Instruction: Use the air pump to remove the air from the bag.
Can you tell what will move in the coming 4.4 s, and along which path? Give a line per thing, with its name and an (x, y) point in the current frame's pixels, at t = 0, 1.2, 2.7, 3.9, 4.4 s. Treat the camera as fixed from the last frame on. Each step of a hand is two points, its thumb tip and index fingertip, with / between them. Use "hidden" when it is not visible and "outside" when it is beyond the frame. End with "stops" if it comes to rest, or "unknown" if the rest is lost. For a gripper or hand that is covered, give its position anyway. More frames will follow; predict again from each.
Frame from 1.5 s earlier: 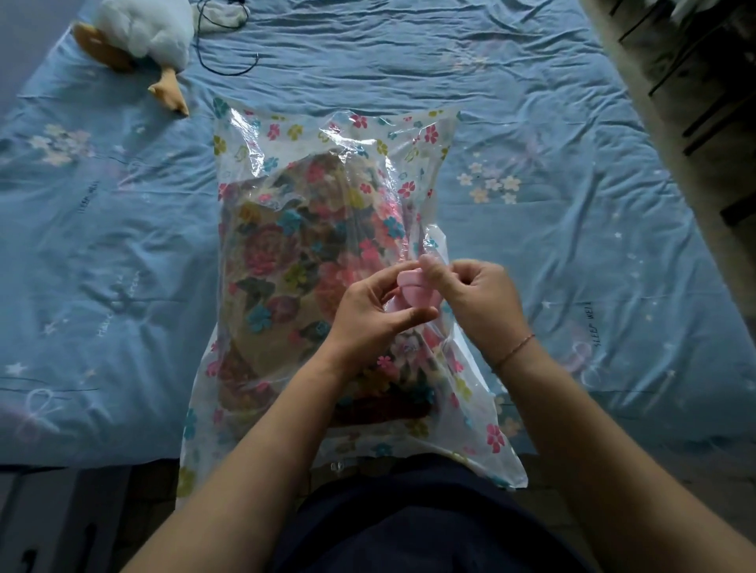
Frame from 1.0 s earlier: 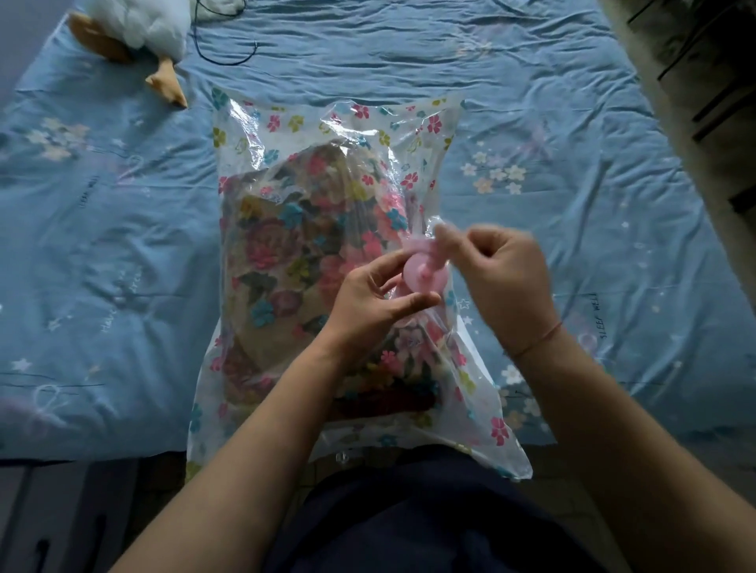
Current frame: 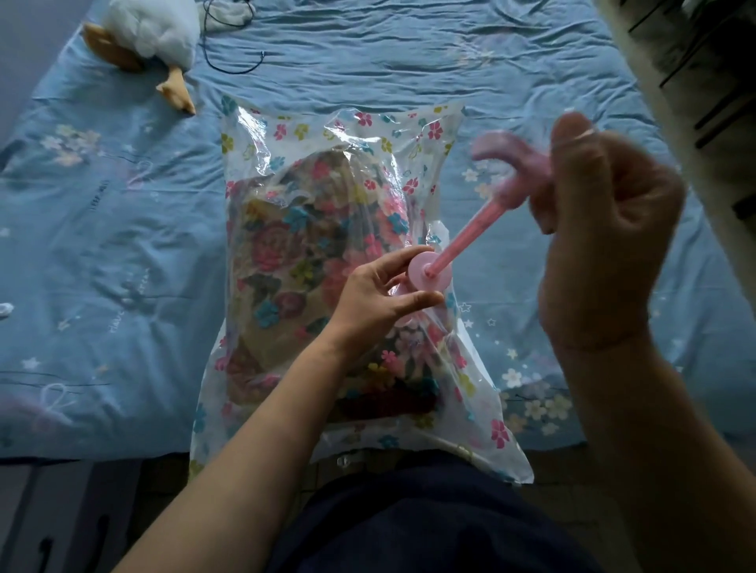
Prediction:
pink hand air pump: (458, 243) (446, 250) (409, 260) (421, 259) (419, 270)
left hand: (438, 301)/(429, 248) (430, 306)/(423, 252) (429, 289)/(421, 246) (430, 298)/(424, 244) (430, 300)/(423, 249)
right hand: (555, 129)/(516, 190) (533, 134)/(490, 202) (422, 212)/(416, 261) (445, 192)/(425, 254) (422, 225)/(421, 271)

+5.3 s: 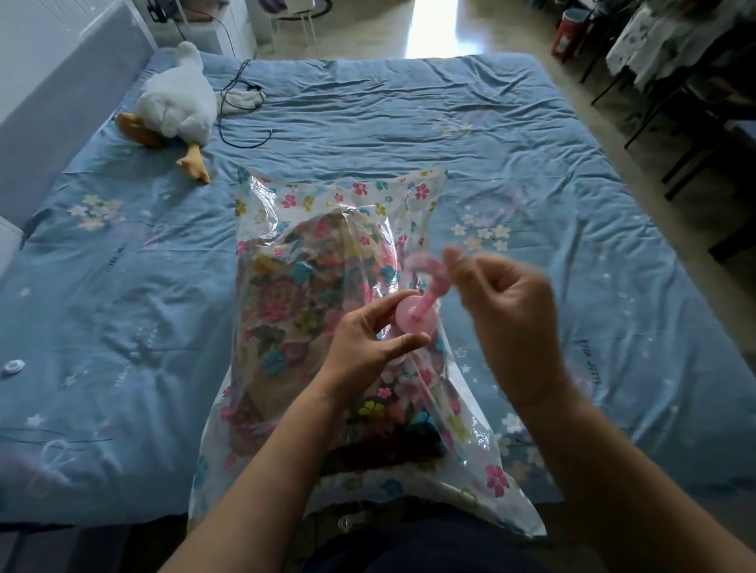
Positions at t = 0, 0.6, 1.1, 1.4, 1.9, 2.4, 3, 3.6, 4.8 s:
pink hand air pump: (422, 306) (435, 306) (419, 320) (440, 298) (424, 313) (415, 320) (432, 295) (418, 313) (425, 302)
right hand: (447, 242)/(443, 295) (496, 242)/(463, 290) (433, 282)/(430, 326) (512, 224)/(475, 280) (461, 261)/(437, 300) (430, 284)/(430, 329) (497, 211)/(479, 270) (440, 262)/(437, 311) (473, 238)/(449, 286)

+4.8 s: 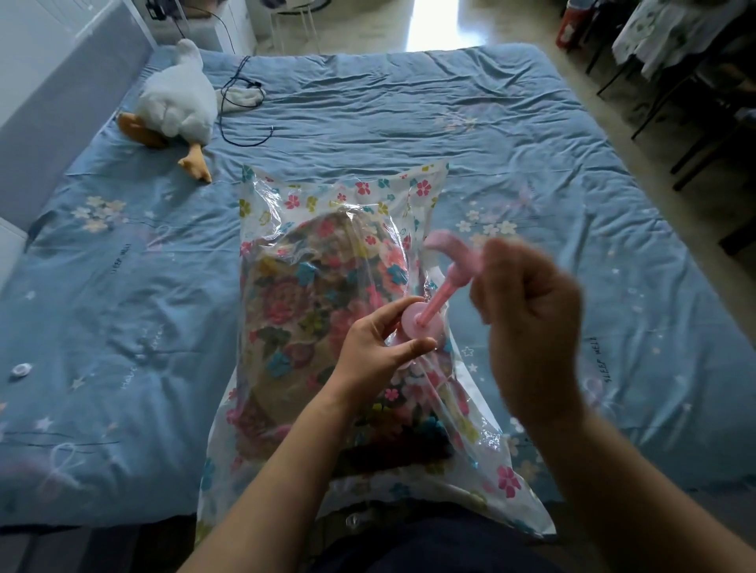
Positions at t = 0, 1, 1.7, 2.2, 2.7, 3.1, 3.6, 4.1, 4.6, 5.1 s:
pink hand air pump: (433, 306) (420, 319) (426, 303) (413, 321) (415, 321) (410, 321) (420, 306) (431, 292) (432, 295) (421, 310)
right hand: (485, 242)/(460, 293) (423, 280)/(431, 323) (463, 238)/(448, 294) (422, 281)/(421, 326) (424, 281)/(430, 323) (412, 280)/(436, 325) (431, 241)/(442, 287) (475, 184)/(467, 246) (474, 203)/(458, 259) (430, 258)/(441, 306)

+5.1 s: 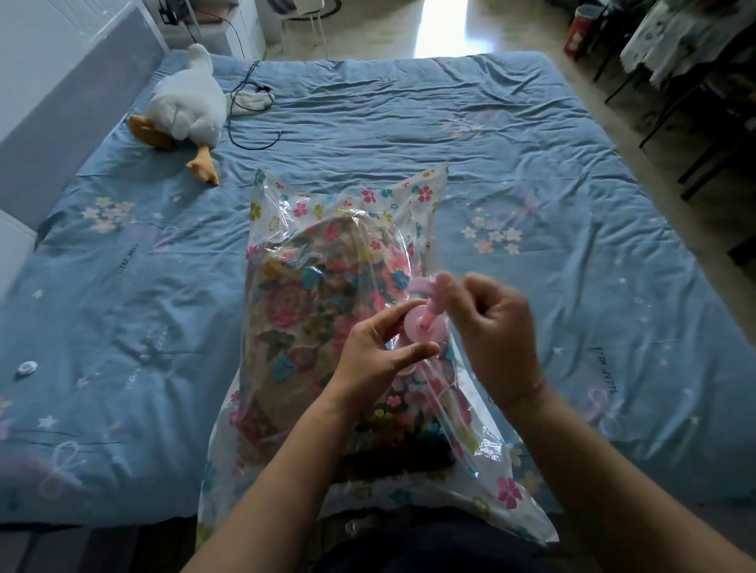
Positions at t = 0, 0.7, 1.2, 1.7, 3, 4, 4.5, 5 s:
pink hand air pump: (426, 319) (441, 304) (430, 312) (420, 323) (427, 326) (448, 311) (429, 321) (424, 326)
right hand: (437, 268)/(447, 315) (508, 201)/(477, 265) (456, 247)/(458, 301) (433, 281)/(436, 331) (438, 280)/(432, 323) (520, 227)/(487, 286) (452, 276)/(432, 319) (435, 291)/(426, 330)

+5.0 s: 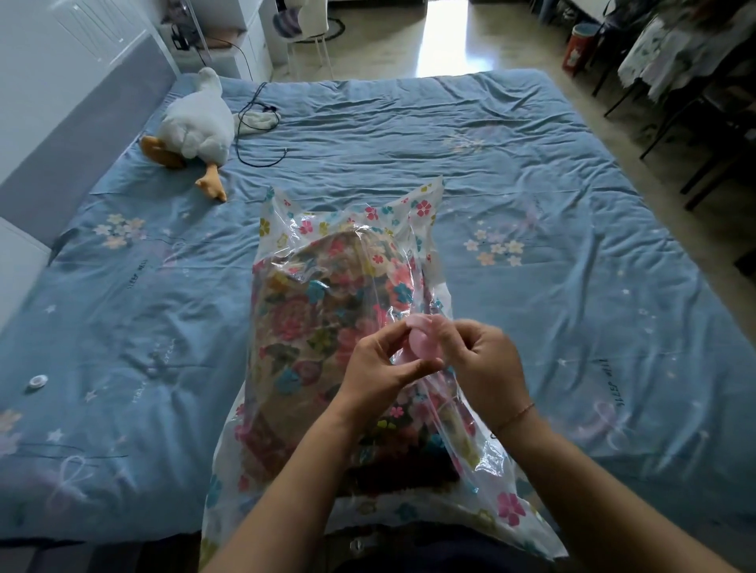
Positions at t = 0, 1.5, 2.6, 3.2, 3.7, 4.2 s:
pink hand air pump: (424, 338) (437, 318) (430, 324) (429, 325) (419, 336) (422, 342)
right hand: (432, 304)/(426, 342) (481, 241)/(466, 299) (467, 252)/(457, 303) (459, 263)/(439, 308) (423, 298)/(426, 339) (427, 301)/(428, 343)

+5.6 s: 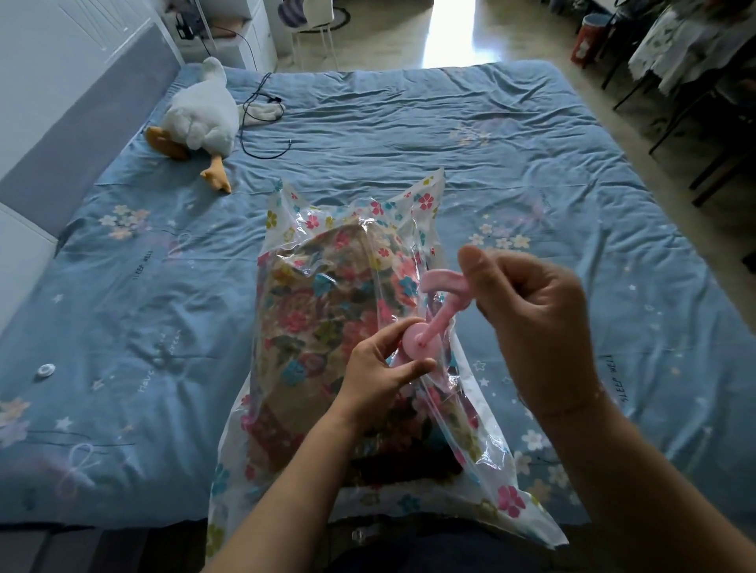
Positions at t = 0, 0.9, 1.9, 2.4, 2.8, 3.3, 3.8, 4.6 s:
pink hand air pump: (431, 330) (438, 328) (423, 339) (427, 332) (427, 336) (434, 325) (447, 324) (438, 325)
left hand: (432, 363)/(416, 321) (439, 360)/(419, 317) (439, 360)/(424, 321) (432, 361)/(417, 320) (435, 361)/(420, 322) (441, 356)/(422, 316) (445, 358)/(430, 313) (441, 358)/(422, 315)
right hand: (463, 249)/(465, 297) (478, 255)/(475, 304) (437, 303)/(440, 347) (434, 284)/(450, 334) (433, 293)/(448, 341) (467, 256)/(464, 307) (510, 235)/(487, 294) (483, 246)/(484, 305)

